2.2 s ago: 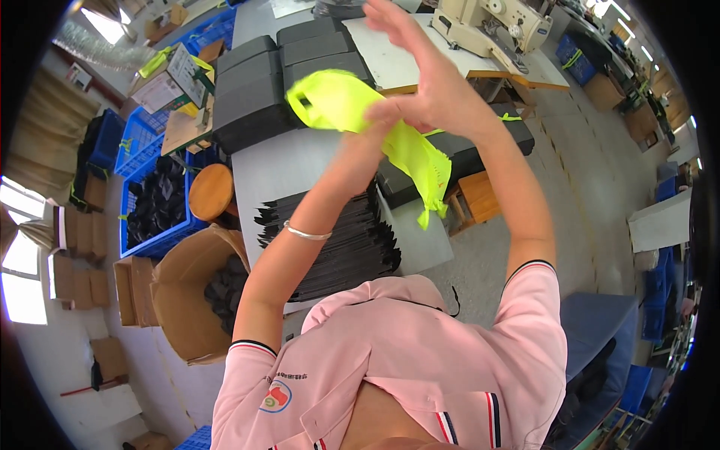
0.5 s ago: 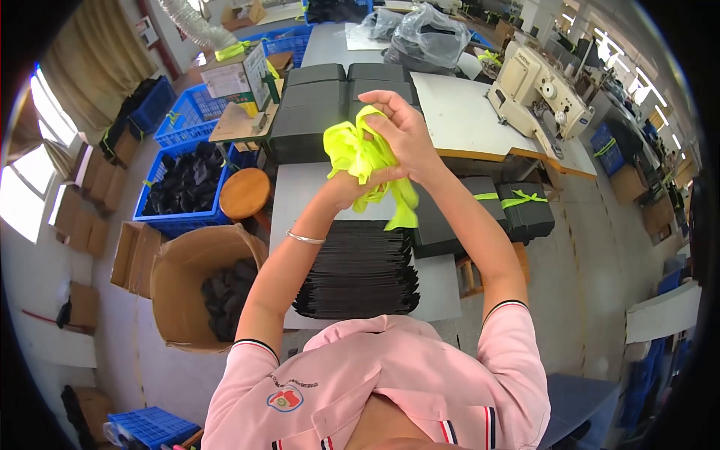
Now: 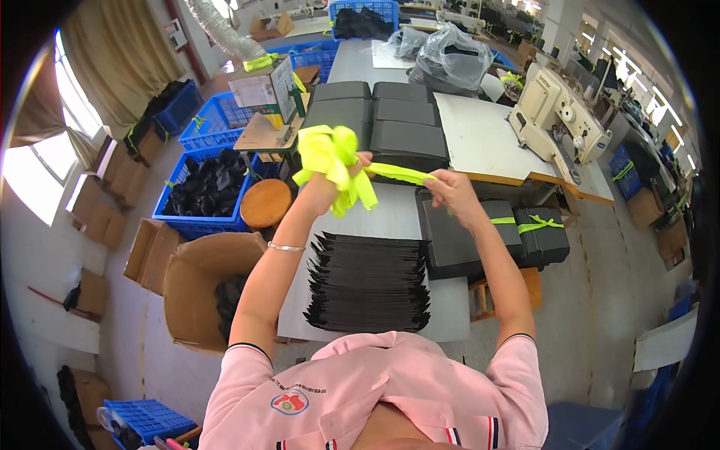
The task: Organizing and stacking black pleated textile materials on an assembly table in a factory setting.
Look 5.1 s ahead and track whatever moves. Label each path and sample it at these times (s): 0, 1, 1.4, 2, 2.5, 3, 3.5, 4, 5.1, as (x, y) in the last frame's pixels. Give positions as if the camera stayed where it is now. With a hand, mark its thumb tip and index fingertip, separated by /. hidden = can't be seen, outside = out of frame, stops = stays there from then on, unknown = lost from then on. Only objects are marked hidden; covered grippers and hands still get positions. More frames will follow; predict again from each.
neon yellow fabric strip: (333, 161) (370, 187) (382, 208) (382, 198) (409, 259) (377, 64) hidden hidden hidden
left hand: (361, 165)/(368, 162) (365, 192)/(369, 187) (380, 226)/(387, 210) (385, 227)/(370, 200) (365, 240)/(359, 243) (364, 239)/(355, 245) (363, 240)/(353, 244) (370, 248)/(363, 230) (373, 252)/(365, 231)
right hand: (421, 183)/(417, 189) (382, 222)/(383, 219) (386, 225)/(380, 218) (387, 225)/(393, 208) (417, 268)/(409, 264) (405, 155)/(400, 147) (429, 291)/(428, 284) (435, 310)/(434, 302) (422, 343)/(419, 334)

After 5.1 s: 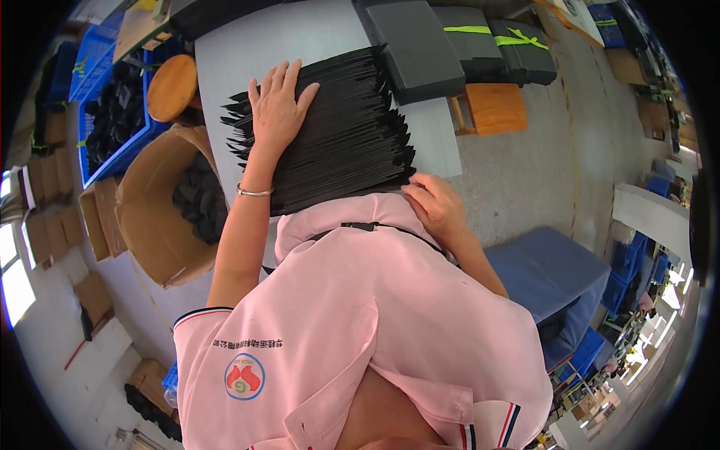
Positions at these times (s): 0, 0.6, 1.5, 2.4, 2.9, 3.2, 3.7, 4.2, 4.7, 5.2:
right hand: (411, 195)/(405, 186) (401, 211)/(383, 186) (399, 203)/(386, 176) (395, 198)/(391, 183) (395, 196)/(391, 181) (394, 193)/(385, 164) (391, 191)/(383, 167) (394, 193)/(386, 171) (395, 187)/(386, 155) (394, 186)/(387, 162)

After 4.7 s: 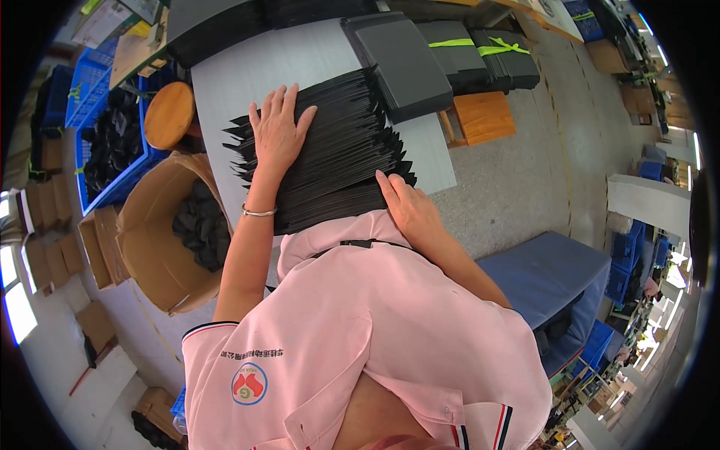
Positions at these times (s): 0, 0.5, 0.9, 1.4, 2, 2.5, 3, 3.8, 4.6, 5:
right hand: (394, 203)/(383, 173) (392, 202)/(384, 180) (393, 203)/(384, 180) (394, 197)/(383, 163) (394, 197)/(383, 172) (366, 203)/(376, 159) (368, 201)/(375, 163) (370, 191)/(378, 172) (363, 192)/(376, 154) (360, 186)/(379, 149)

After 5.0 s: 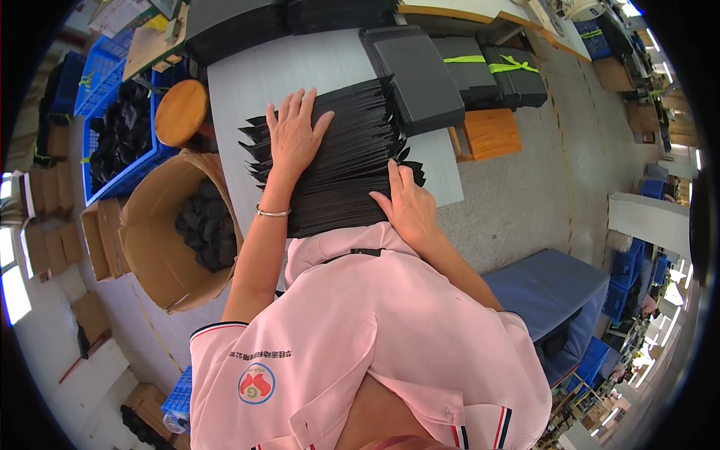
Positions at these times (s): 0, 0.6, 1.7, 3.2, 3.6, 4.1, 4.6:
right hand: (372, 195)/(392, 161) (376, 192)/(394, 168) (374, 195)/(375, 164) (382, 194)/(387, 177) (381, 195)/(385, 173) (368, 194)/(378, 158) (370, 193)/(379, 159)

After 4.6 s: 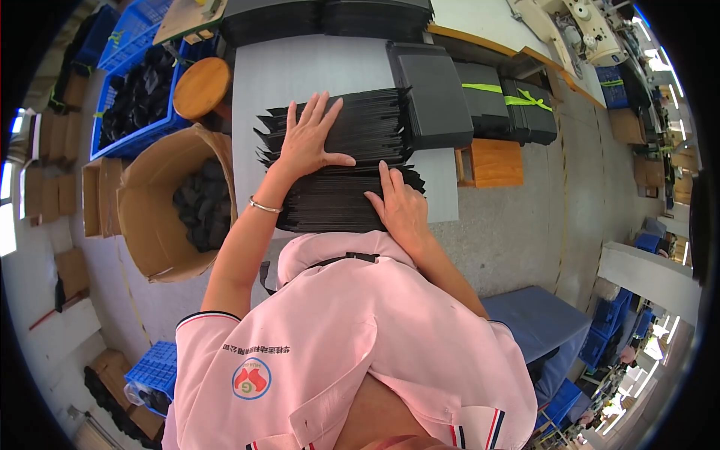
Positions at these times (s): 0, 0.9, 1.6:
right hand: (369, 196)/(384, 165) (367, 184)/(385, 156) (373, 182)/(385, 170)

